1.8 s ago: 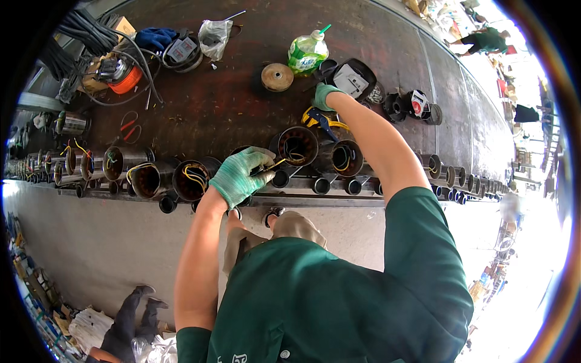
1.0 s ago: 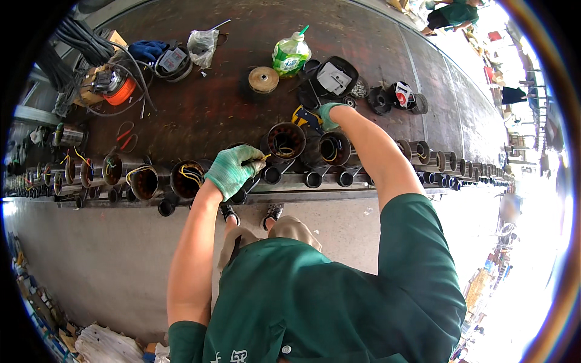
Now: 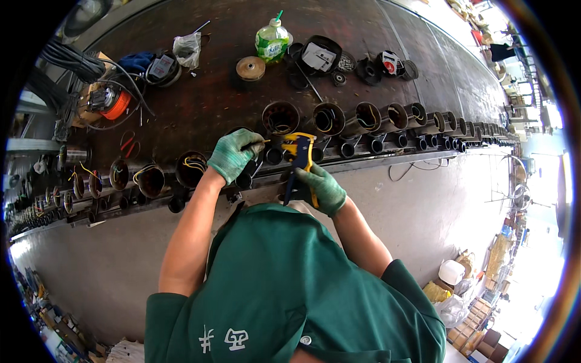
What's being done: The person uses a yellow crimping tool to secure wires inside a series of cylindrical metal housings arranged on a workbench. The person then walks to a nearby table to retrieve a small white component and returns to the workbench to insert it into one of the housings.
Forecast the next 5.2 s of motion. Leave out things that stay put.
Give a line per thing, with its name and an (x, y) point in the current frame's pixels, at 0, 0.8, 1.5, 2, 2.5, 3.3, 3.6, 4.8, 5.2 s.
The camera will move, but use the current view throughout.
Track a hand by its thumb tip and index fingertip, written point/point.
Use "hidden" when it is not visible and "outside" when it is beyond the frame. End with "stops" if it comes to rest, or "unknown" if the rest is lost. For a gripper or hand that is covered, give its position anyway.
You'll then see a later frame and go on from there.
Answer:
yellow and blue crimping tool: (300, 158) (286, 159) (289, 165) (296, 161) (328, 86) (318, 98) stops
left hand: (259, 148)/(260, 141) (260, 151)/(262, 142) (261, 149)/(263, 142) (258, 149)/(263, 134) (253, 143)/(259, 126) (243, 135)/(245, 120) (236, 132)/(235, 120) (249, 139)/(268, 137) (247, 146)/(256, 148)
right hand: (299, 169)/(291, 163) (293, 160)/(279, 168) (292, 168)/(276, 173) (297, 167)/(286, 168) (340, 101)/(339, 82) (334, 88)/(329, 79) (360, 137)/(359, 131) (309, 188)/(282, 159) (307, 208)/(279, 173)

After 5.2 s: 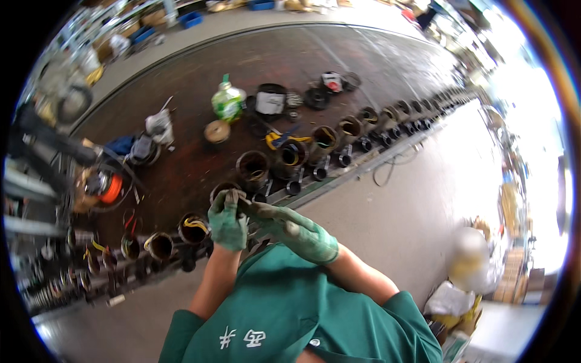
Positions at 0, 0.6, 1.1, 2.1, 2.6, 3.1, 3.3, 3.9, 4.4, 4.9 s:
left hand: (231, 196)/(240, 196) (215, 213)/(229, 214) (276, 249)/(268, 222) (426, 192)/(415, 187) (460, 187)/(458, 189) (483, 180)/(481, 181) (488, 175)/(486, 177) (504, 177)/(502, 178) (508, 170)/(508, 171) (511, 168)/(511, 169)
right hand: (289, 225)/(261, 207) (274, 235)/(241, 223) (301, 239)/(267, 230) (452, 207)/(439, 188) (488, 204)/(487, 193) (497, 183)/(496, 179) (502, 178)/(502, 174) (513, 179)/(513, 175) (517, 172)/(515, 167) (520, 177)/(517, 173)

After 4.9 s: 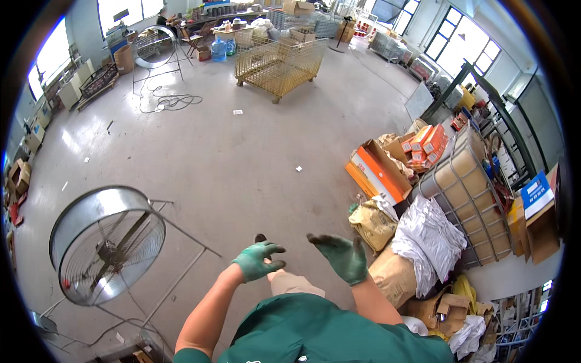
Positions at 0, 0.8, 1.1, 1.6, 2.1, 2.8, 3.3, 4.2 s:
left hand: (281, 264)/(281, 252) (145, 138)/(144, 141) (125, 146)/(125, 151) (110, 149)/(112, 154) (76, 129)/(77, 130) (89, 102)/(90, 103) (107, 70)/(108, 71) (146, 40)/(147, 40)
right hand: (359, 236)/(321, 234) (257, 137)/(259, 140) (214, 128)/(216, 131) (129, 73)/(131, 74) (138, 91)/(139, 93) (125, 72)/(127, 74) (125, 51)/(126, 52) (161, 39)/(162, 39)

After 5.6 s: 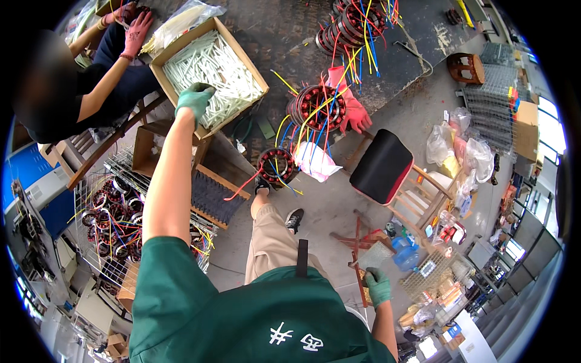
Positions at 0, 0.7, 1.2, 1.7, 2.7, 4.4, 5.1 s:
small white sleeve tube: hidden (319, 290) outside outside hidden hidden hidden
left hand: (212, 90)/(211, 89) (317, 278)/(315, 276) outside outside (294, 345)/(294, 344) (354, 340)/(353, 340) (395, 329)/(395, 328)
right hand: (366, 273)/(366, 269) (316, 312)/(328, 303) outside outside (214, 343)/(214, 342) (348, 355)/(348, 354) (358, 343)/(357, 342)

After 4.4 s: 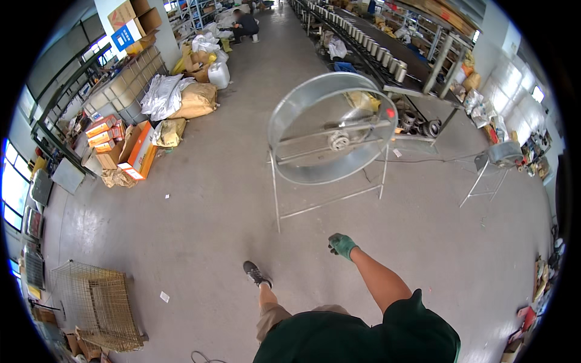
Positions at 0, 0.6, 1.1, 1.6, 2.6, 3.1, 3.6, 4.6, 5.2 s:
small white sleeve tube: hidden hidden hidden hidden hidden hidden (294, 10) (314, 7) (316, 9)
left hand: (254, 351)/(255, 351) (165, 207)/(166, 207) (197, 139)/(199, 141) (219, 75)/(219, 76) (260, 31)/(261, 32) (260, 37)/(259, 37) (293, 10)/(294, 10) (311, 7)/(313, 7) (317, 10)/(317, 11)
right hand: (330, 244)/(328, 244) (285, 223)/(286, 227) (276, 102)/(275, 105) (274, 101)/(273, 104) (297, 54)/(297, 56) (303, 29)/(304, 30) (293, 10)/(294, 10) (313, 7)/(314, 7) (316, 9)/(316, 10)

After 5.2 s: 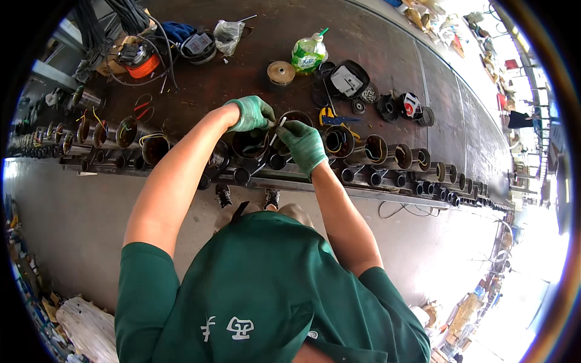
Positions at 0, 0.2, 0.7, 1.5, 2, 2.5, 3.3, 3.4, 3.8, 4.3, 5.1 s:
small white sleeve tube: (278, 131) (277, 133) (272, 138) (292, 127) (293, 126) (291, 128) (293, 136) (292, 140) (293, 141) (288, 141) (284, 144)
motor housing lead wires: (266, 136) (267, 137) (268, 137) (269, 139) (269, 137) (269, 140) (276, 145) (276, 147) (272, 148) stops
left hand: (269, 127)/(271, 124) (270, 128)/(273, 127) (269, 129)/(275, 128) (268, 137)/(274, 135) (266, 138)/(274, 135) (268, 139)/(273, 135) (272, 146)/(284, 133) (273, 148)/(284, 135) (269, 149)/(273, 139) (270, 153)/(271, 148) (263, 151)/(262, 144)
right hand: (279, 130)/(276, 129) (276, 132)/(276, 133) (270, 140)/(273, 142) (300, 124)/(295, 122) (298, 122)/(293, 121) (295, 123)/(291, 125) (296, 136)/(293, 136) (296, 136)/(295, 139) (297, 140)/(297, 141) (290, 143)/(290, 140) (286, 148)/(283, 140)

